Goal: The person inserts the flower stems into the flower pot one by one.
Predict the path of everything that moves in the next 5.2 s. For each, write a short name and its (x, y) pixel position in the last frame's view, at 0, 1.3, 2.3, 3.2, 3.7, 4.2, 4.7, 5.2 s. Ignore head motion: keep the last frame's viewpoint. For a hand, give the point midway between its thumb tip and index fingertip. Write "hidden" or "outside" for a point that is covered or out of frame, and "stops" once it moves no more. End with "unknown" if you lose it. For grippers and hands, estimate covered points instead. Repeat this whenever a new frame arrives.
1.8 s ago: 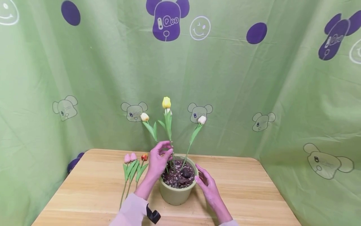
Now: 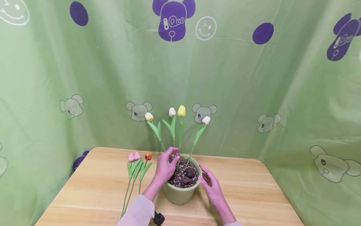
yellow tulip: (180, 139) (181, 139) (186, 141) stops
left hand: (189, 153) (189, 154) (187, 153) (147, 161) (135, 177) (137, 183) (138, 185) (136, 183)

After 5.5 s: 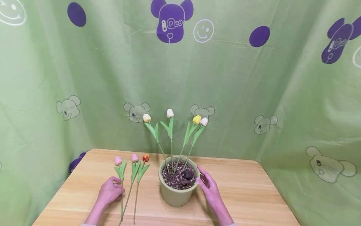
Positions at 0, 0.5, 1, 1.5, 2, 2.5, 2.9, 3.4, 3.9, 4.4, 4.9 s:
pink tulip: (122, 181) (121, 174) (124, 166) (134, 153) (151, 142) (164, 136) (172, 139) (181, 142) (183, 143) (182, 142) (191, 145)
left hand: (132, 185) (132, 179) (136, 173) (146, 162) (163, 152) (176, 148) (185, 149) (191, 152) (193, 152) (193, 151) (200, 154)

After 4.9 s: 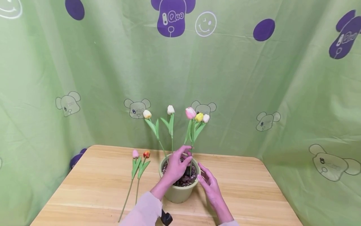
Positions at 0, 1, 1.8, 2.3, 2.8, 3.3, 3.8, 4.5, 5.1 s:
pink tulip: (192, 142) (189, 139) (184, 138) (187, 140) (189, 142) (193, 146) (196, 149) stops
left hand: (201, 152) (199, 150) (194, 149) (195, 150) (198, 153) (199, 157) stops

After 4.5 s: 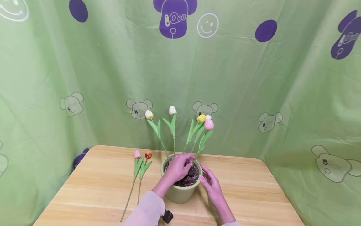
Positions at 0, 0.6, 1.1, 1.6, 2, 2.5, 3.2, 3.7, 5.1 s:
pink tulip: (135, 175) (135, 175) (135, 175) (135, 175) (135, 175) (135, 175) (135, 177) (134, 176) (135, 167)
left hand: (202, 160) (203, 160) (200, 154) (175, 149) (151, 160) (141, 177) (143, 183) (143, 182) (144, 175)

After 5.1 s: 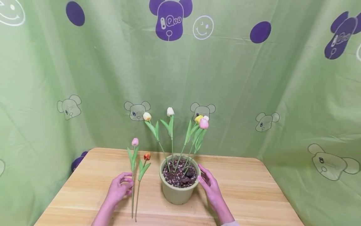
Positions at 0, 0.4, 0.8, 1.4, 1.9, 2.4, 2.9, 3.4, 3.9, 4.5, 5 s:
pink tulip: (133, 169) (139, 159) (145, 150) (164, 134) (170, 134) (173, 135) (176, 138) (182, 144) (180, 146) (180, 146) (180, 143)
left hand: (143, 177) (149, 170) (156, 164) (174, 148) (181, 146) (184, 147) (185, 150) (189, 155) (187, 157) stops

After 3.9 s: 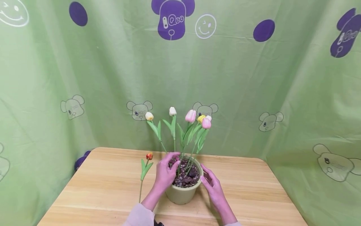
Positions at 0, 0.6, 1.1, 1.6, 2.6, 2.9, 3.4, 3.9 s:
left hand: (189, 157) (189, 158) (189, 158) (188, 157) (157, 162) (150, 174) (149, 183) (154, 186)

